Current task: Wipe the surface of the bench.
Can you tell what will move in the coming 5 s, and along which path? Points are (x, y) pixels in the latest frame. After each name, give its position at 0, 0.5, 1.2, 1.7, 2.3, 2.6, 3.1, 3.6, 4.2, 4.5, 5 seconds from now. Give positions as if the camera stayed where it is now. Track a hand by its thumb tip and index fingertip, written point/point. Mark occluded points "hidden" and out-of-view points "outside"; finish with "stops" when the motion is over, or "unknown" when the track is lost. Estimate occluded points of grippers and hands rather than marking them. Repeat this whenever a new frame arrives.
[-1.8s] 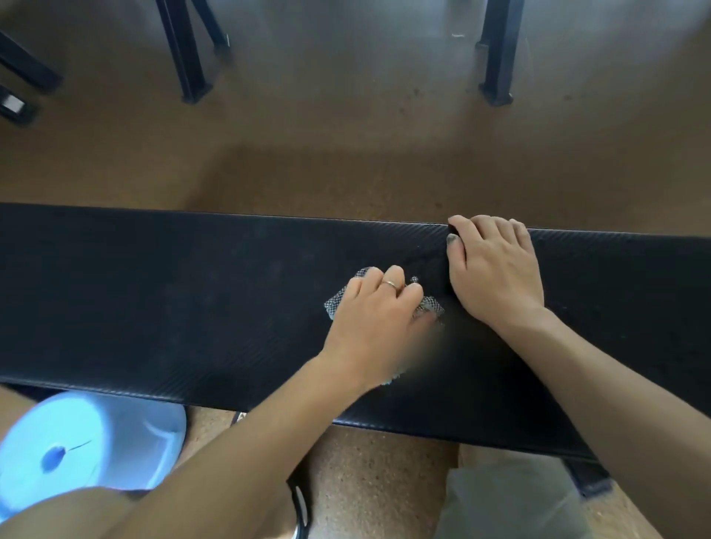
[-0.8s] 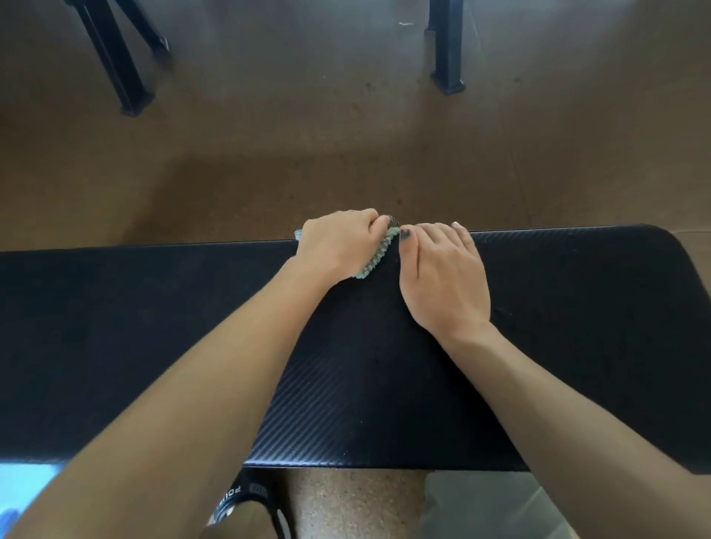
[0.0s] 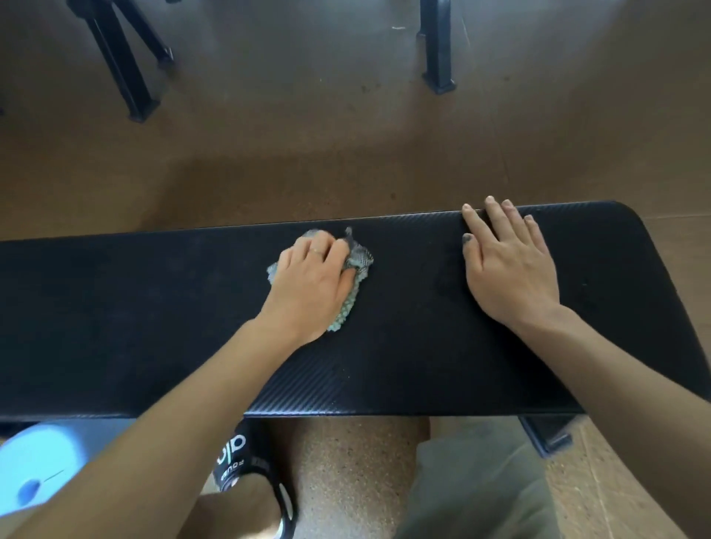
gray-green mesh cleaning cloth: (325, 272) (386, 286) (398, 313) (417, 367) (351, 364) (442, 355) (462, 268) (514, 340) (490, 264) (488, 332) (472, 254)
left hand: (345, 268)/(335, 262) (413, 279)/(397, 267) (427, 312)/(409, 294) (459, 373)/(436, 369) (382, 371)/(367, 365) (484, 374)/(469, 363) (500, 262)/(481, 259) (546, 320)/(514, 317) (516, 235)/(494, 244) (517, 307)/(489, 307) (509, 235)/(489, 226)
right hand: (472, 233)/(473, 201) (480, 275)/(483, 237) (483, 271)/(484, 236) (484, 268)/(485, 237) (485, 266)/(486, 238) (489, 263)/(489, 239) (581, 249)/(583, 214) (586, 237)/(576, 203) (585, 233)/(574, 204) (584, 233)/(574, 204) (590, 231)/(582, 202)

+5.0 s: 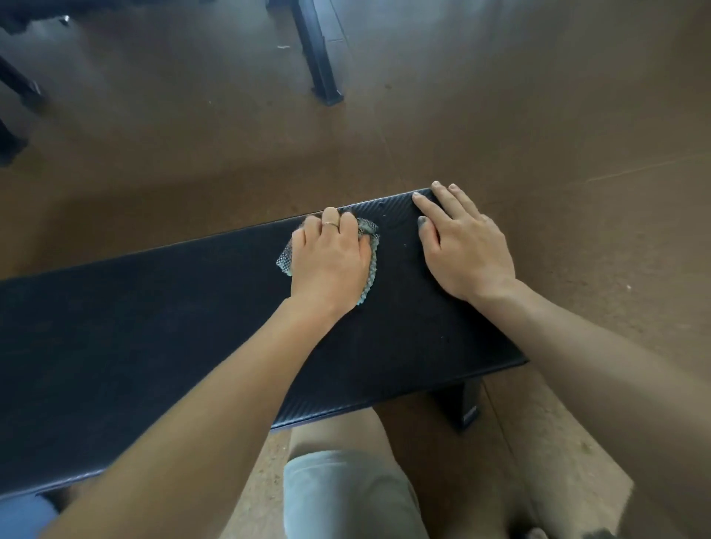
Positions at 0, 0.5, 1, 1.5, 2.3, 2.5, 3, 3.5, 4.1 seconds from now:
gray-green mesh cleaning cloth: (332, 255) (360, 208) (323, 221) (383, 217) (437, 288) (424, 226) (462, 267) (485, 290) (458, 320)
left hand: (358, 230)/(345, 225) (384, 184)/(368, 196) (343, 191)/(338, 202) (399, 202)/(393, 193) (463, 311)/(467, 298) (446, 234)/(447, 201) (489, 284)/(501, 247) (522, 316)/(531, 287) (474, 362)/(495, 333)
right hand: (426, 216)/(421, 190) (439, 204)/(428, 191) (438, 200)/(426, 192) (468, 203)/(455, 196) (487, 189)/(446, 205) (486, 190)/(449, 202) (504, 198)/(460, 213) (520, 229)/(482, 243) (495, 230)/(480, 221)

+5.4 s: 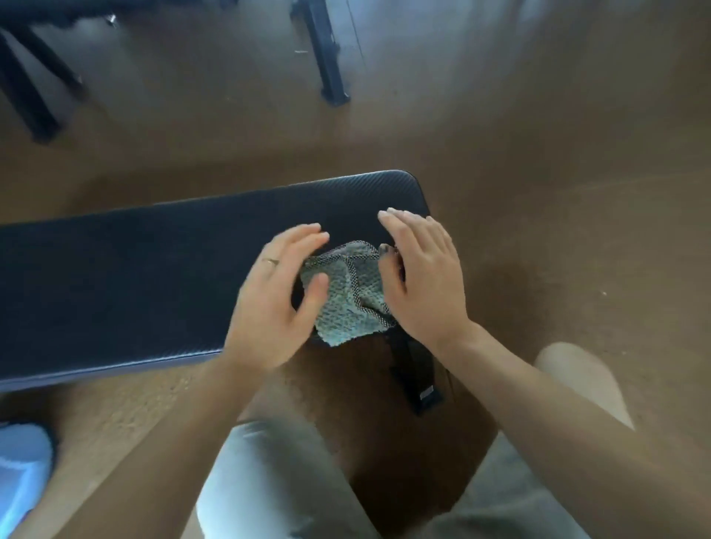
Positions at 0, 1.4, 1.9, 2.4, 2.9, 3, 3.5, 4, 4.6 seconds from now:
gray-green mesh cleaning cloth: (351, 292) (332, 288) (376, 297) (423, 287) (402, 209) (407, 216) (415, 226) (387, 179) (435, 271)
left hand: (318, 272)/(320, 235) (246, 268)/(252, 259) (253, 264)/(258, 257) (251, 267)/(258, 263) (252, 267)/(259, 263) (254, 269)/(260, 265) (257, 267)/(262, 266) stops
right hand: (388, 244)/(383, 214) (307, 303)/(296, 268) (341, 311)/(346, 278) (399, 305)/(392, 274) (389, 203)/(381, 180) (399, 212)/(398, 185) (413, 209)/(422, 185) (384, 163)/(381, 181) (445, 258)/(446, 243)

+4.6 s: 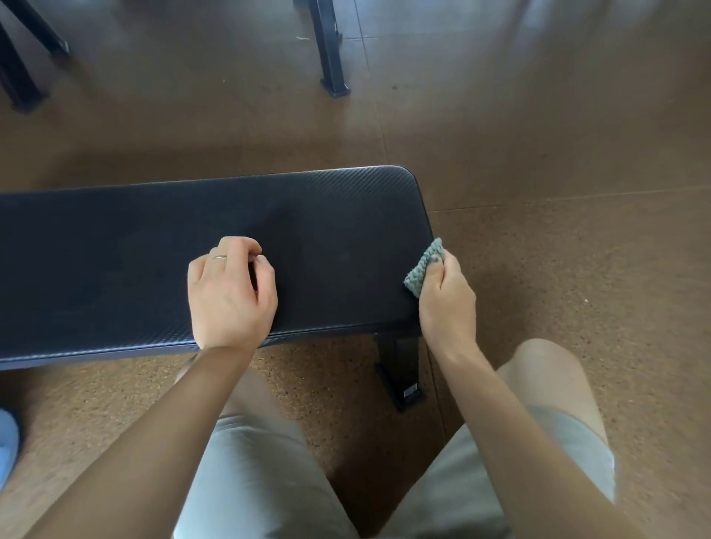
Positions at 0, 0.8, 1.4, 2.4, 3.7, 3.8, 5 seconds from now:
gray-green mesh cleaning cloth: (427, 270) (341, 298) (215, 294) (202, 298) hidden hidden outside
left hand: (251, 257)/(255, 256) (221, 255)/(232, 250) (81, 271)/(94, 254) (101, 255)/(125, 237) unknown
right hand: (438, 258)/(439, 243) (315, 315)/(307, 272) (176, 331)/(163, 297) (172, 340)/(151, 317) unknown

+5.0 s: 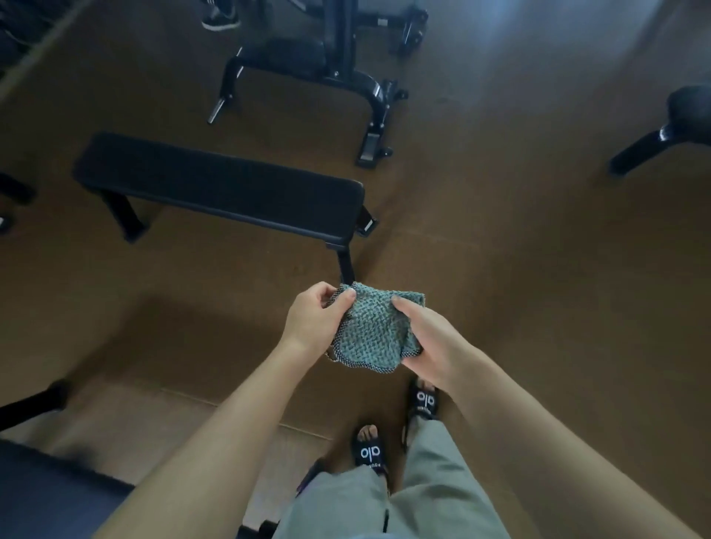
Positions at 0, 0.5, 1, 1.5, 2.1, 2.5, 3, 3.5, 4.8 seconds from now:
gray-green mesh cleaning cloth: (374, 327) (372, 166) (339, 210) (343, 195) (345, 201) (340, 221) (349, 190) (353, 197) (341, 231)
left hand: (353, 289)/(348, 305) (316, 186)/(321, 195) (307, 202)/(309, 207) (308, 204)/(309, 211) stops
right hand: (392, 301)/(378, 302) (371, 152)/(370, 154) (327, 211)/(326, 200) (331, 196)/(327, 185) (335, 202)/(333, 190) (330, 227)/(331, 212) (341, 189)/(342, 176) (348, 195)/(351, 184) (340, 230)/(352, 219)

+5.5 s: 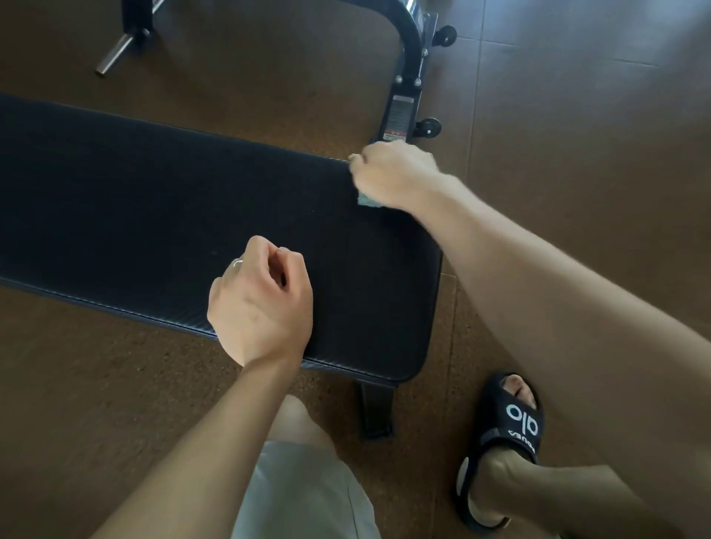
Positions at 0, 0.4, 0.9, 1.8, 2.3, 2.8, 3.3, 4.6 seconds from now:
gray-green mesh cleaning cloth: (383, 181) (385, 188) (384, 332) (296, 312) (275, 256) (295, 265) (312, 298) (284, 162)
left hand: (271, 258)/(277, 279) (271, 258)/(276, 279) (261, 256)/(271, 275) (171, 248)/(181, 269) (179, 248)/(184, 271) (183, 253)/(184, 277) stops
right hand: (363, 157)/(370, 177) (361, 175)/(351, 153) (355, 372)/(342, 313) (286, 355)/(269, 297) (244, 270)/(233, 223) (265, 278)/(247, 230) (275, 316)/(274, 264) (277, 147)/(293, 159)

